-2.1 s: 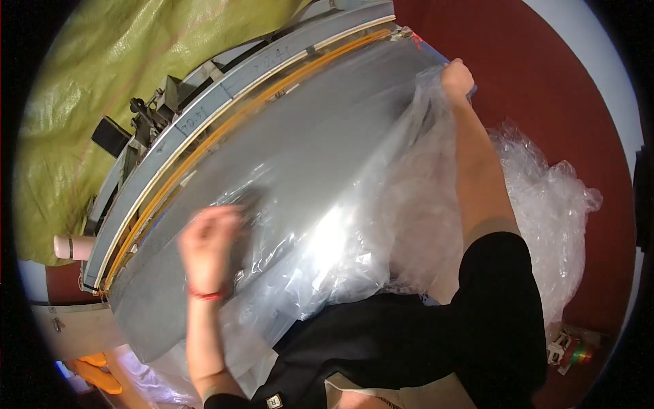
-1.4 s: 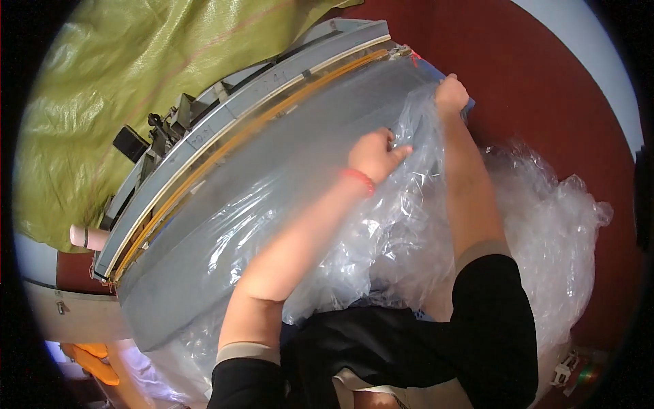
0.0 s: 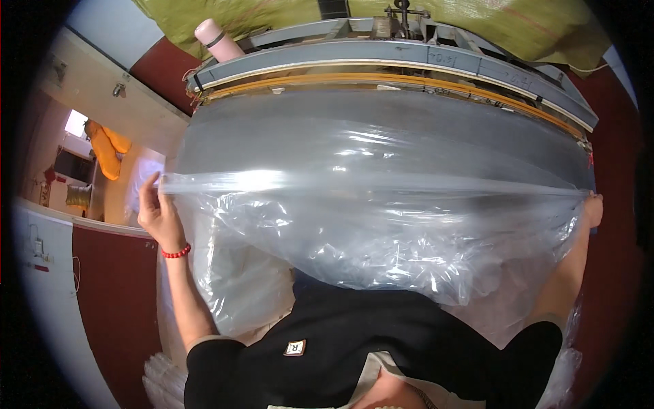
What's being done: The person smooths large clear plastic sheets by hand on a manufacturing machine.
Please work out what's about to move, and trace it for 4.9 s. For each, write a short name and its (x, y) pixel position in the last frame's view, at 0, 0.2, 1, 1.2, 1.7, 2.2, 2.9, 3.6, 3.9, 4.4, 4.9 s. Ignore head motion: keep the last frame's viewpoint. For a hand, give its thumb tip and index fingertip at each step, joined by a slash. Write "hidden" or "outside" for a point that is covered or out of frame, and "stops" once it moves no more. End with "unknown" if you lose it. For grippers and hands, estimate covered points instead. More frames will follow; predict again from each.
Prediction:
large clear plastic sheet: (373, 225) (369, 227) (342, 196) (352, 201) (364, 206) (400, 187) (418, 169) (371, 176) (320, 188) (361, 197) (368, 218)
left hand: (171, 195)/(164, 180) (267, 232)/(270, 222) (242, 166)/(244, 136) (231, 168)/(226, 153) (260, 123)/(257, 116) (214, 106)/(219, 112) (220, 94)/(222, 98) (218, 112)/(220, 111) (195, 153)/(196, 150) (251, 235)/(256, 234) (166, 159)/(167, 153)
right hand: (593, 189)/(595, 195) (593, 188)/(595, 194) (595, 192)/(597, 200) (595, 193)/(597, 200) (617, 214)/(613, 213) (604, 171)/(604, 173) (580, 135)/(579, 140) (611, 186)/(613, 190) (407, 66)/(407, 44) (454, 100)/(457, 100) (610, 231)/(609, 235)

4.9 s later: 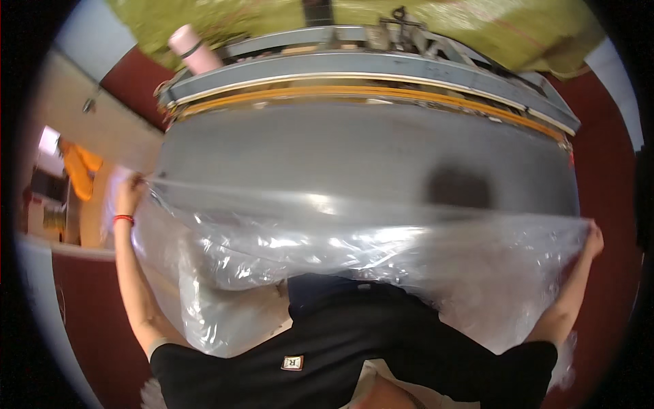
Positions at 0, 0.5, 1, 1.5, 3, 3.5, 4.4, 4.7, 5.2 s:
large clear plastic sheet: (368, 240) (419, 223) (424, 237) (472, 239) (371, 211) (370, 214) (402, 186) stops
left hand: (139, 184)/(140, 178) (181, 140)/(173, 133) (415, 167)/(419, 162) (457, 196)/(468, 180) (236, 166)/(229, 157) (271, 159)/(264, 144) (193, 113)/(193, 120) stops
right hand: (592, 222)/(591, 225) (578, 206)/(579, 211) (580, 207)/(579, 209) (579, 204)/(578, 205) (577, 197)/(579, 201) (578, 194)/(580, 199) (557, 136)/(556, 139) (553, 132)/(554, 138) (559, 135)/(558, 136)

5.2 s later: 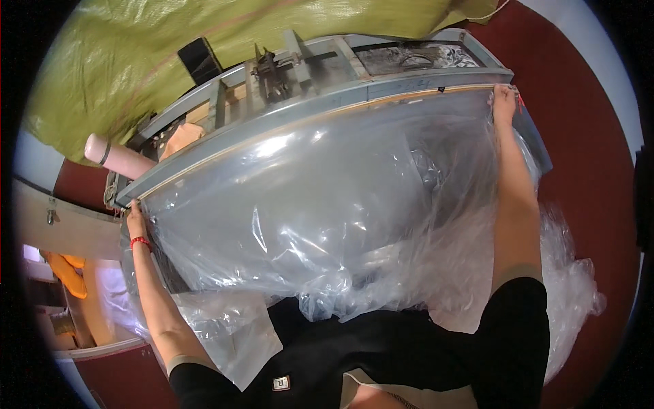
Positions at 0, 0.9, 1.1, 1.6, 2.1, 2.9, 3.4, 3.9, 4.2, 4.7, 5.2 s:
large clear plastic sheet: (332, 210) (293, 291) (275, 316) (276, 259) (284, 248) (425, 248) (433, 248) (398, 275) (346, 285) (316, 279) (305, 232)
left hand: (135, 201)/(141, 208) (182, 247)/(191, 246) (180, 266)/(181, 264) (181, 255)/(171, 251) (163, 246)/(158, 237) (493, 213)/(495, 202) (507, 200)/(502, 203) (360, 403)/(378, 377) (215, 383)/(223, 367) (113, 324)/(117, 322) (175, 244)/(165, 210)
right hand: (497, 85)/(498, 86) (327, 141)/(318, 113) (199, 258)/(192, 256) (336, 98)/(329, 95) (522, 123)/(524, 125) (536, 128)/(533, 131) stops

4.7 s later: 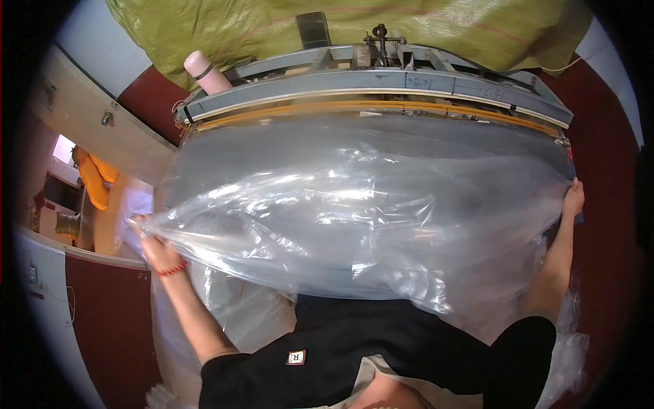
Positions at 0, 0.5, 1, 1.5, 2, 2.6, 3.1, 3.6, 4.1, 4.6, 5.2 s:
large clear plastic sheet: (368, 230) (364, 197) (356, 208) (365, 215) (370, 214) (400, 188) (399, 186) (356, 200) (371, 214) (364, 225) (362, 209)
left hand: (142, 216)/(147, 215) (246, 163)/(250, 130) (262, 165)/(259, 150) (276, 144)/(273, 134) (273, 132)/(269, 130) (221, 122)/(222, 127) (215, 123)/(217, 124) (197, 142)/(192, 142) (223, 224)/(222, 210) (242, 246)/(246, 242) (253, 172)/(250, 149)
right hand: (575, 178)/(575, 182) (574, 179)/(574, 182) (575, 179)/(575, 182) (606, 210)/(603, 206) (607, 217)/(605, 214) (548, 127)/(547, 131) (559, 133)/(559, 135) (415, 86)/(421, 77) (517, 156)/(521, 160) (538, 170)/(542, 175) (548, 185)/(551, 190)

